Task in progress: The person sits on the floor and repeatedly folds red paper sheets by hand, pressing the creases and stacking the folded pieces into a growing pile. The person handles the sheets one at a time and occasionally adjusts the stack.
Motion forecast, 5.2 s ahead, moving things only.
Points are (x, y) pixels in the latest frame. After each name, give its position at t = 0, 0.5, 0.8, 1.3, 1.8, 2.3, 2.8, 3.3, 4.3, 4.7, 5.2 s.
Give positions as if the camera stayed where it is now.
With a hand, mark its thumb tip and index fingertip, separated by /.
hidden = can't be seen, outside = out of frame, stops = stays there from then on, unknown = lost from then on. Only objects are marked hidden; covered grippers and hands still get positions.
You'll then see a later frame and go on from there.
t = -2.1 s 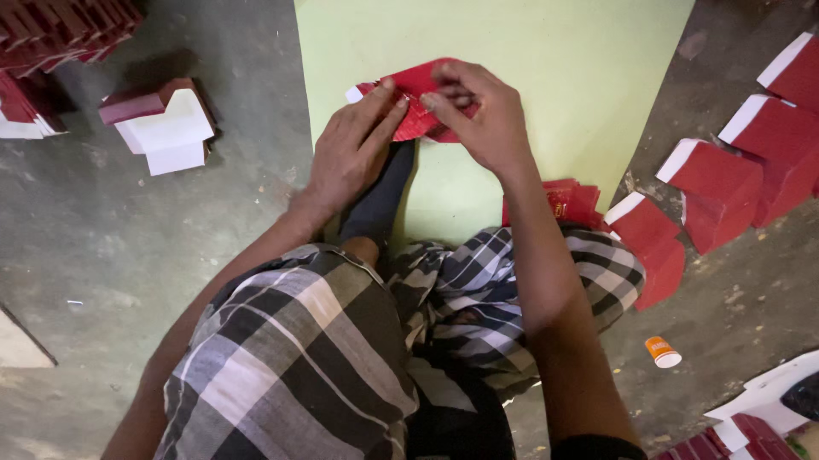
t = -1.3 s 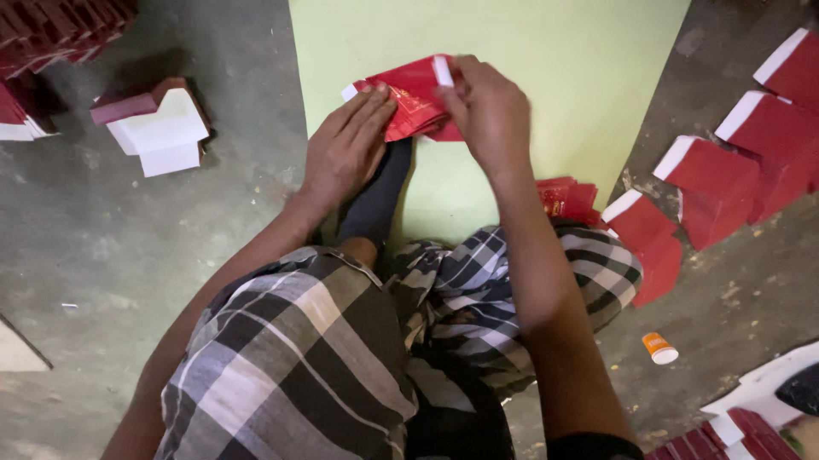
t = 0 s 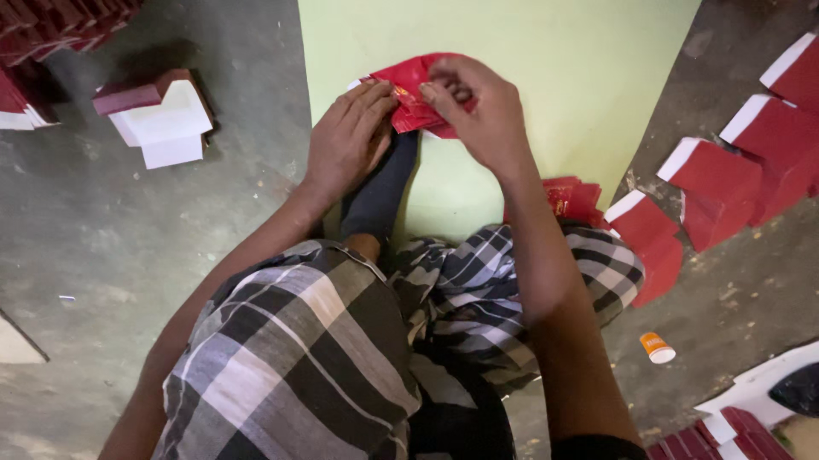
first bundle of red paper sheets: (417, 95) (414, 92) (414, 93) (414, 92) (420, 94) (423, 91) (420, 90) (416, 94) (427, 91) (439, 91) (445, 96)
left hand: (386, 126)/(391, 95) (383, 121)/(388, 87) (390, 126)/(387, 88) (384, 130)/(391, 98) (391, 128)/(397, 93) (389, 131)/(387, 94) (390, 130)/(389, 89) (386, 123)/(388, 90) (394, 96)/(391, 54) (422, 108)/(421, 57) (419, 103)/(422, 57)
right hand: (431, 90)/(437, 72) (425, 88)/(439, 58) (443, 85)/(452, 69) (423, 94)/(430, 61) (446, 91)/(458, 73) (417, 94)/(426, 64) (423, 89)/(430, 65) (422, 91)/(434, 67) (440, 80)/(436, 57) (443, 111)/(431, 81) (391, 110)/(381, 117)

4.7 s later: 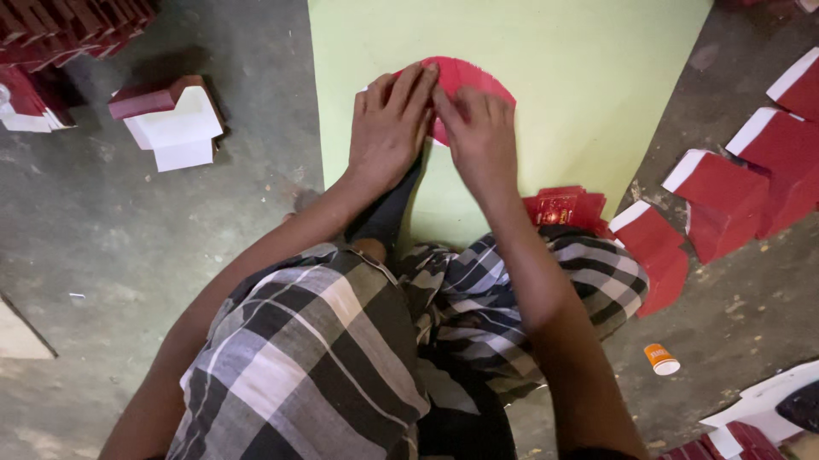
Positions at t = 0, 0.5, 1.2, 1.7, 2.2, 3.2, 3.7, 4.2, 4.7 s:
first bundle of red paper sheets: (445, 100) (456, 103) (457, 102) (455, 103) (475, 90) (467, 90) (468, 94) (477, 94) (475, 99)
left hand: (428, 116)/(428, 67) (426, 111)/(430, 66) (440, 115)/(435, 55) (437, 111)/(431, 51) (456, 101)/(450, 51) (433, 111)/(446, 72) (429, 109)/(441, 74) (428, 116)/(422, 46) (430, 84)/(437, 21)
right hand: (449, 119)/(438, 89) (397, 119)/(387, 125) (514, 134)/(537, 119) (488, 118)/(501, 119) (475, 121)/(487, 125) (458, 94)/(460, 121) (457, 106)/(468, 139) (386, 133)/(412, 72) (501, 122)/(537, 106)

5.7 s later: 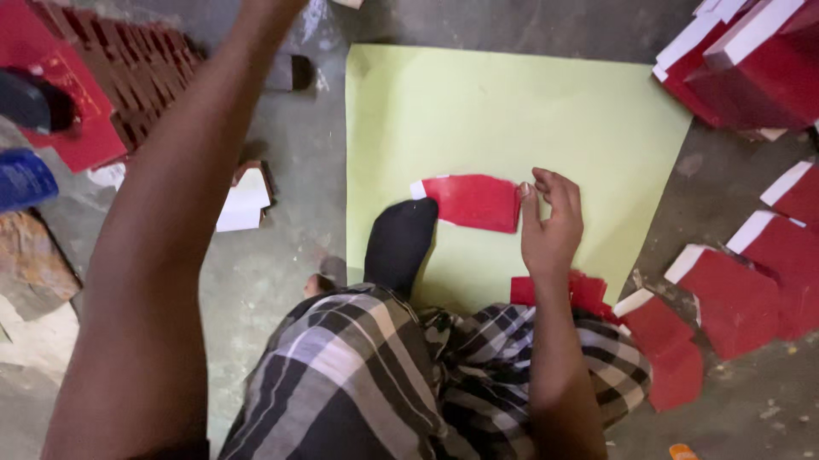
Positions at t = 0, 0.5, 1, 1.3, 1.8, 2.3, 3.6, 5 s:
second bundle of red paper sheets: hidden hidden (397, 31) (457, 164) (438, 180) (437, 145) (461, 218) (425, 128)
right hand: (528, 188)/(537, 173) (521, 191)/(523, 180) (516, 189)/(519, 174) (475, 192)/(479, 175) (440, 185)/(454, 160) (430, 176)/(455, 140) (458, 221)/(454, 224) (429, 189)/(422, 154)

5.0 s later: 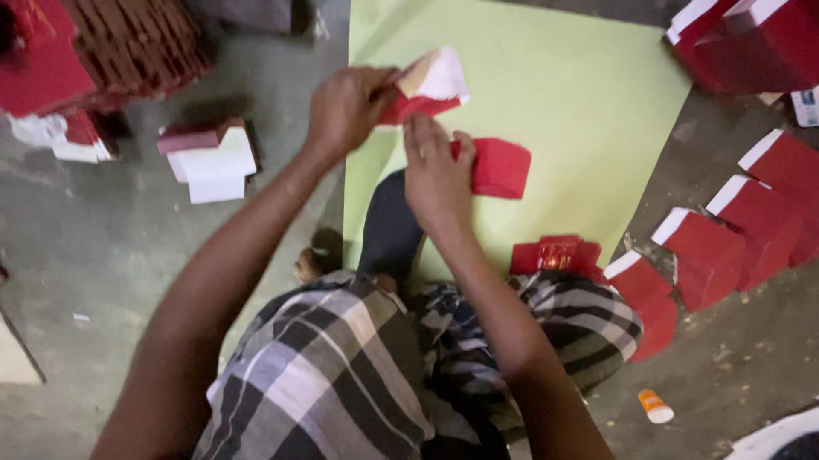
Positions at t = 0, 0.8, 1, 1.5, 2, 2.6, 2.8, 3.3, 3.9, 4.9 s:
second bundle of red paper sheets: (417, 92) (428, 96) (404, 81) (423, 92) (430, 91) (460, 159) (460, 160) (469, 164) (475, 173) (444, 143)
left hand: (395, 90)/(397, 71) (395, 122)/(401, 79) (383, 86)/(385, 64) (399, 99)/(391, 82) (406, 99)/(404, 84) (434, 166)/(434, 160) (434, 167)/(433, 160) (446, 176)/(453, 168) (448, 180)/(455, 169) (421, 138)/(424, 116)
right hand: (421, 158)/(414, 120) (404, 165)/(412, 128) (410, 139)/(425, 113) (412, 100)/(413, 118) (421, 105)/(422, 113) (454, 179)/(454, 169) (455, 176)/(453, 168) (467, 174)/(472, 170) (467, 170)/(474, 165) (486, 162)/(485, 148)

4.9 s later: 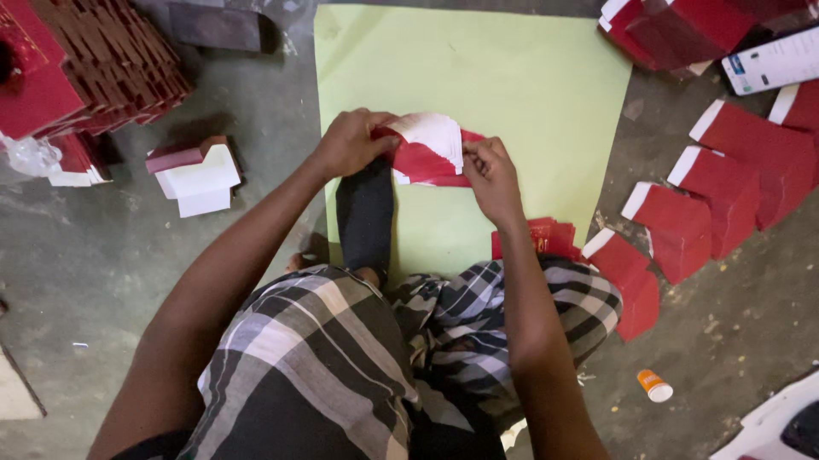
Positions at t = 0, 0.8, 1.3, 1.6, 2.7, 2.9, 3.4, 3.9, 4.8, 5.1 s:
second bundle of red paper sheets: (420, 147) (407, 159) stops
left hand: (397, 144)/(399, 124) (395, 198)/(401, 147) (401, 194)/(401, 149) (403, 198)/(403, 150) (403, 201)/(405, 149) stops
right hand: (463, 162)/(460, 149) (453, 144)/(452, 135) (455, 144)/(453, 132) (447, 149)/(451, 133) (451, 149)/(460, 136) (452, 148)/(460, 141) (445, 150)/(449, 133) (453, 144)/(457, 127) (447, 146)/(453, 134) (447, 150)/(457, 137)

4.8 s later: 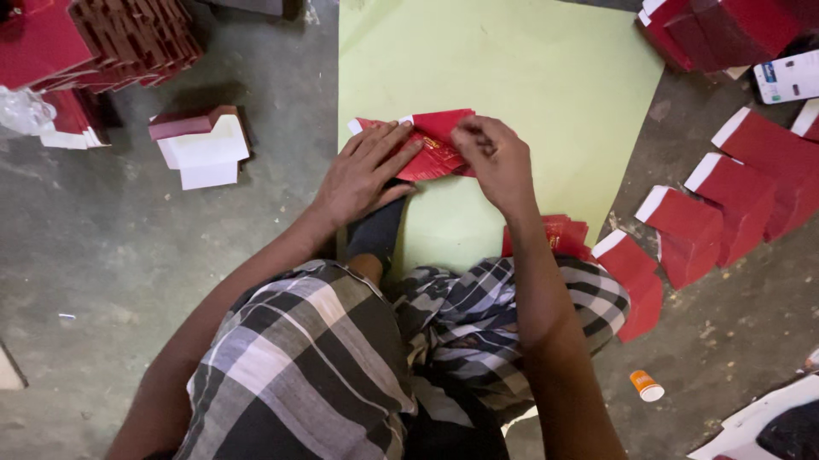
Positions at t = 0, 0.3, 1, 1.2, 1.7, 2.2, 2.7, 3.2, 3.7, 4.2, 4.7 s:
right hand: (462, 134)/(469, 122) (461, 138)/(472, 126) (460, 132)/(469, 124) (464, 136)/(473, 122) (460, 132)/(471, 116) (453, 135)/(466, 124) (447, 132)/(454, 114) (455, 130)/(463, 122) (456, 130)/(464, 117) (448, 128)/(460, 117) (441, 124)/(451, 110)

